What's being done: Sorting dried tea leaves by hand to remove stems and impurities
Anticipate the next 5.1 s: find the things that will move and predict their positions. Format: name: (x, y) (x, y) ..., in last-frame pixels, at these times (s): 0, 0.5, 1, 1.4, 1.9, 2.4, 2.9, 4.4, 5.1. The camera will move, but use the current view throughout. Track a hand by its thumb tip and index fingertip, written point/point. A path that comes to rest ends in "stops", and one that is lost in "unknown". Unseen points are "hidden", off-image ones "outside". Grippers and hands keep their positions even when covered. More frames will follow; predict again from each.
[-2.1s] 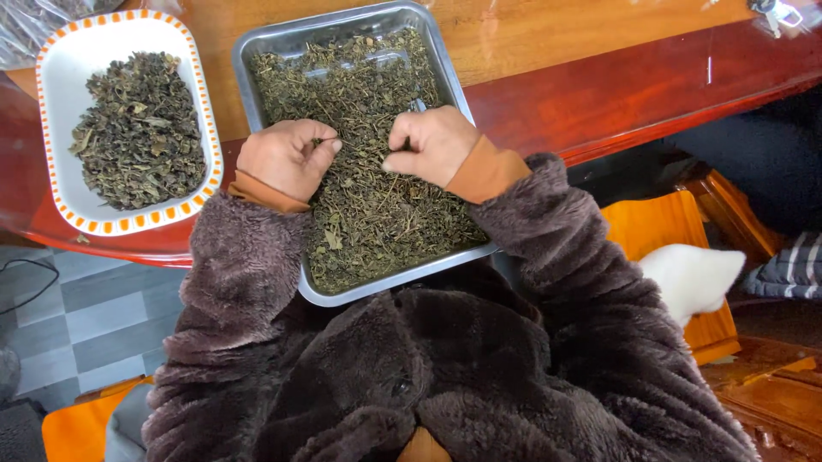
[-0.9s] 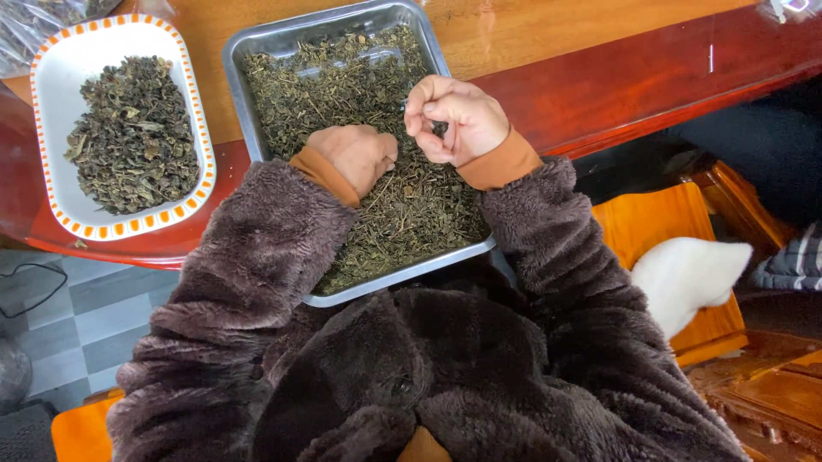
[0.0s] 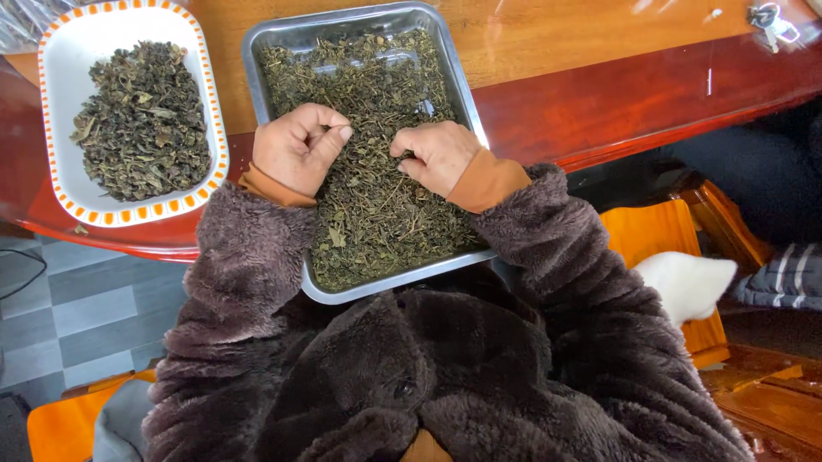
left hand: (344, 128)/(347, 125) (342, 128)/(344, 127) (330, 120)/(330, 113) (310, 105)/(322, 101) (310, 132)/(304, 112) (323, 144)/(317, 143) (359, 167)/(356, 166) (346, 140)/(346, 149) (344, 139)/(342, 147)
right hand: (401, 159)/(394, 157) (425, 124)/(415, 124) (389, 121)/(385, 127) (384, 153)/(378, 139) (365, 171)/(357, 160) (392, 131)/(386, 129) (384, 159)/(386, 148) (389, 105)/(397, 123) (386, 114)/(392, 123)

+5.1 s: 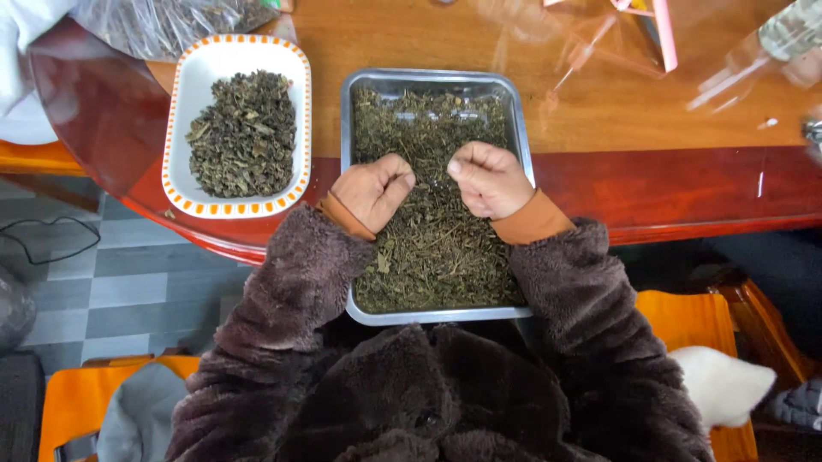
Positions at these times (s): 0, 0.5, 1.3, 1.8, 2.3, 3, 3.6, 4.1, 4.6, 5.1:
left hand: (411, 177)/(407, 183) (392, 151)/(396, 169) (392, 158)/(403, 154) (398, 163)/(409, 157) (418, 185)/(419, 167) (423, 184)/(418, 175) (386, 169)/(388, 160) (384, 164)/(394, 154) (407, 142)/(411, 144) (412, 145)/(415, 149)
right hand: (452, 162)/(455, 170) (454, 166)/(455, 166) (426, 205)/(425, 196) (432, 181)/(429, 182) (441, 165)/(439, 184) (434, 174)/(432, 191) (425, 181)/(425, 165) (454, 168)/(448, 166) (471, 162)/(463, 172) (475, 184)/(465, 176)

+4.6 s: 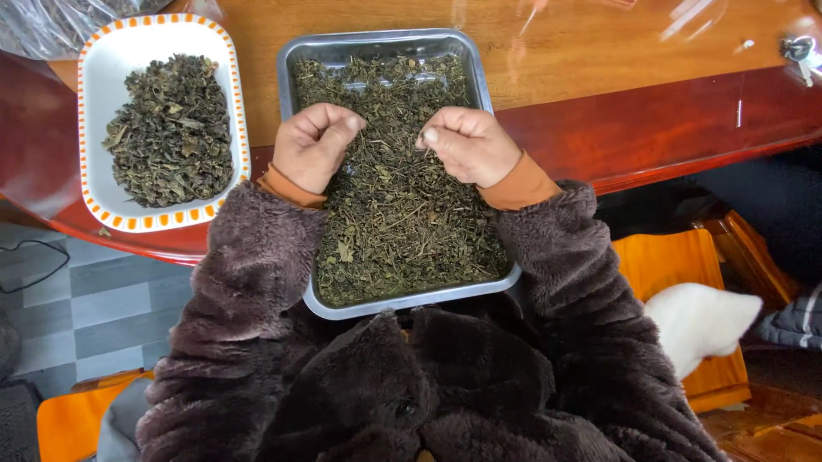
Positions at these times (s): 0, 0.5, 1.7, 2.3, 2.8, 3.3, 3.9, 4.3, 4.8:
left hand: (355, 115)/(361, 117) (360, 117)/(364, 122) (361, 138)/(347, 116) (359, 141)/(381, 135) (370, 138)/(377, 130) (380, 146)/(381, 139) (385, 194)/(388, 190) (383, 177)/(388, 179) (378, 171)/(383, 173)
right hand: (427, 129)/(421, 141) (435, 152)/(424, 144) (441, 142)/(442, 131) (419, 156)/(408, 149) (388, 204)/(384, 193) (421, 141)/(416, 148) (463, 115)/(454, 131) (454, 178)/(447, 181) (441, 178)/(443, 187)

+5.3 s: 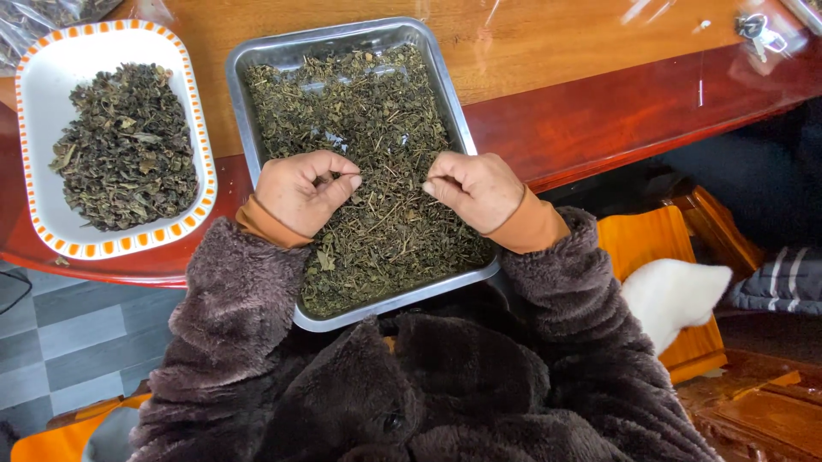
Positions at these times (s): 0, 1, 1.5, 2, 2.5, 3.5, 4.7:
left hand: (353, 177)/(357, 176) (353, 172)/(357, 167) (311, 168)/(307, 157) (335, 199)/(325, 200) (321, 162)/(321, 171) (281, 88)/(295, 83) (333, 98)/(332, 88)
right hand: (431, 179)/(430, 190) (428, 170)/(425, 171) (455, 186)/(449, 169) (431, 205)/(429, 199) (414, 156)/(412, 156) (381, 128)/(374, 122) (361, 158)/(348, 162)

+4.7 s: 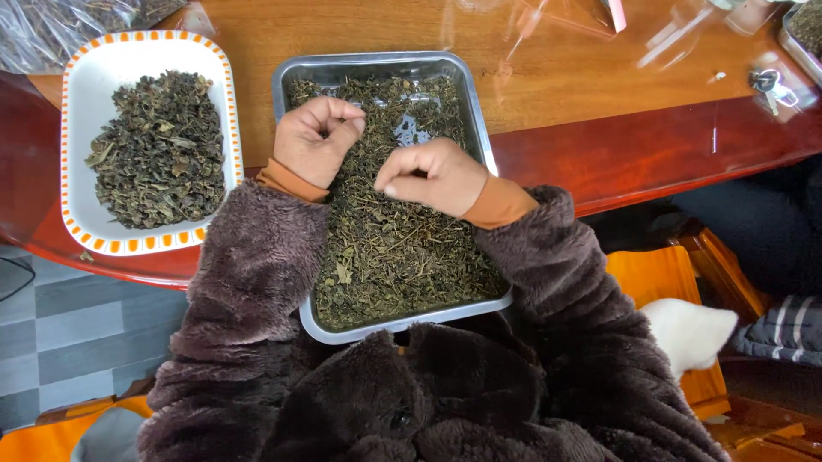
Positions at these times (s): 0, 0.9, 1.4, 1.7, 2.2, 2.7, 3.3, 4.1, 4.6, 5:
left hand: (363, 117)/(363, 108) (386, 154)/(385, 151) (391, 200)/(385, 187) (381, 197)/(385, 193) (380, 154)/(372, 156) (347, 123)/(350, 139) (327, 116)/(335, 129) (331, 120)/(343, 132) (338, 120)/(345, 137) (338, 119)/(345, 136)
right hand: (386, 176)/(374, 179) (405, 146)/(401, 153) (406, 140)/(406, 144) (405, 142)/(405, 147) (393, 164)/(399, 180) (396, 166)/(390, 171) (406, 163)/(403, 169) (431, 140)/(424, 154) (406, 185)/(410, 192) (436, 147)/(434, 155)

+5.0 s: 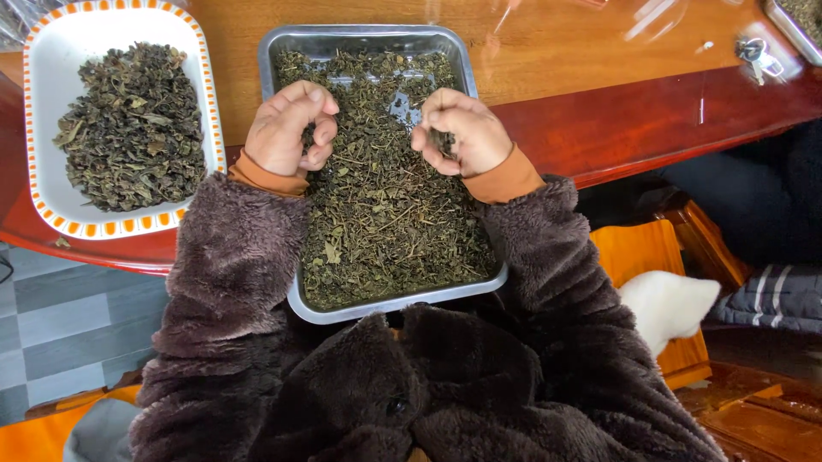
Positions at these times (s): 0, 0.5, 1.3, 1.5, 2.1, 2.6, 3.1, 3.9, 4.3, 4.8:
small bunch of dried tea leaves: (443, 142) hidden hidden hidden hidden (457, 154) hidden hidden hidden hidden
left hand: (321, 91)/(329, 109) (323, 90)/(331, 111) (321, 93)/(338, 108) (338, 100)/(349, 108) (353, 121)/(359, 114) (350, 134)/(350, 112) (363, 144)/(352, 132) (348, 131)/(352, 124) (339, 126)/(345, 116) (348, 141)/(357, 128)
right hand: (425, 120)/(423, 127) (404, 146)/(390, 154) (378, 146)/(377, 153) (385, 138)/(385, 145) (385, 139)/(396, 144) (436, 122)/(431, 123) (430, 150)/(415, 146) (397, 106)/(389, 116) (386, 124)/(382, 121) (385, 146)/(383, 143)

